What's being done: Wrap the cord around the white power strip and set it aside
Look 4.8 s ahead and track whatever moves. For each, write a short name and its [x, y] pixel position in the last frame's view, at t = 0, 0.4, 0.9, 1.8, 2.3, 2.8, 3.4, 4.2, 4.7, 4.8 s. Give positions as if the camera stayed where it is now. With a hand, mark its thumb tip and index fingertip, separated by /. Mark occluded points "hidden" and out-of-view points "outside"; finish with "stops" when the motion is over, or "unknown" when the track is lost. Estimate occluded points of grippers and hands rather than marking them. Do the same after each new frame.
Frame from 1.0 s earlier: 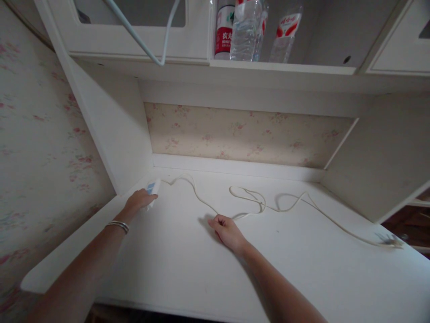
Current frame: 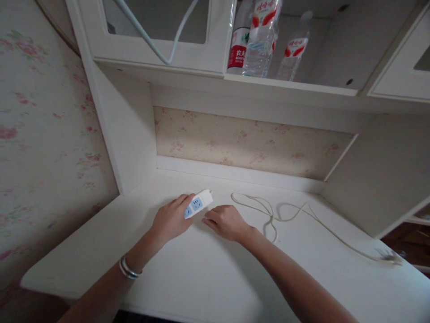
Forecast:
white power strip with cord: [193, 207] [201, 235] [205, 238] [205, 220] [223, 248] [209, 202] [230, 249] [220, 236] [216, 217] [209, 206]
left hand: [188, 216]/[197, 197] [189, 246]/[206, 226] [193, 253]/[215, 220] [195, 225]/[212, 206] [209, 260]/[230, 236] [199, 211]/[208, 192] [216, 262]/[233, 241] [208, 242]/[221, 231] [205, 229]/[212, 210] [201, 218]/[206, 204]
right hand: [205, 221]/[210, 223] [211, 219]/[216, 210] [216, 209]/[222, 213] [219, 226]/[230, 229] [225, 196]/[229, 216] [221, 222]/[225, 229] [227, 196]/[229, 213] [224, 205]/[231, 215] [223, 223]/[223, 226] [220, 225]/[224, 232]

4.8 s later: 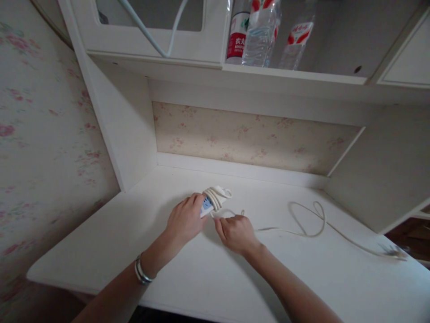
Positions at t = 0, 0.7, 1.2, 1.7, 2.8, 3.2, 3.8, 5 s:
white power strip with cord: [208, 203] [223, 239] [212, 210] [212, 213] [228, 246] [230, 248] [229, 245] [219, 209]
left hand: [200, 214]/[205, 200] [211, 254]/[220, 234] [204, 220]/[207, 207] [200, 223]/[206, 213] [216, 259]/[225, 243] [219, 263]/[227, 245] [219, 260]/[224, 242] [213, 219]/[215, 210]
right hand: [219, 221]/[224, 228] [220, 207]/[222, 221] [224, 225]/[228, 233] [221, 229]/[226, 239] [215, 204]/[220, 222] [214, 206]/[221, 225] [216, 202]/[219, 222] [221, 215]/[225, 223]

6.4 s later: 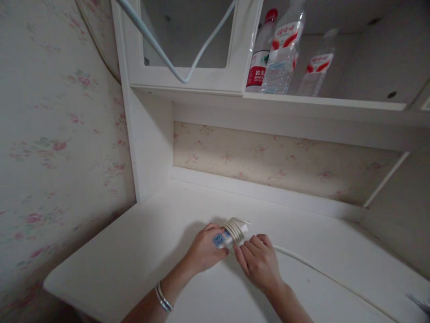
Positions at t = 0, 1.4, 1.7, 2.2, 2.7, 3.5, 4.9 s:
white power strip with cord: [229, 235] [242, 238] [230, 223] [253, 263] [250, 241] [239, 250] [256, 256]
left hand: [227, 251]/[229, 238] [235, 255]/[243, 239] [225, 238]/[230, 223] [243, 277]/[251, 264] [243, 264]/[248, 235] [233, 257]/[238, 249] [248, 277]/[247, 256]
right hand: [237, 247]/[242, 258] [249, 234]/[252, 243] [245, 247]/[251, 258] [242, 220]/[251, 233] [242, 239]/[240, 243] [234, 225]/[241, 230] unknown

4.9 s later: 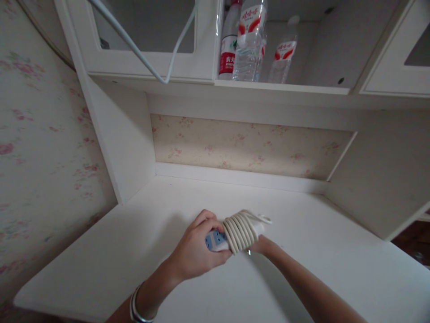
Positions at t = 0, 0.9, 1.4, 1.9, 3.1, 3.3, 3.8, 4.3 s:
white power strip with cord: [233, 233] [224, 226] [225, 231] [224, 235] [301, 211] [306, 214] stops
left hand: [227, 252]/[225, 234] [223, 236]/[224, 232] [222, 240]/[227, 235] [228, 246]/[226, 230] [226, 255]/[230, 238] [227, 254]/[230, 239] [227, 253]/[230, 242] [227, 252]/[230, 243]

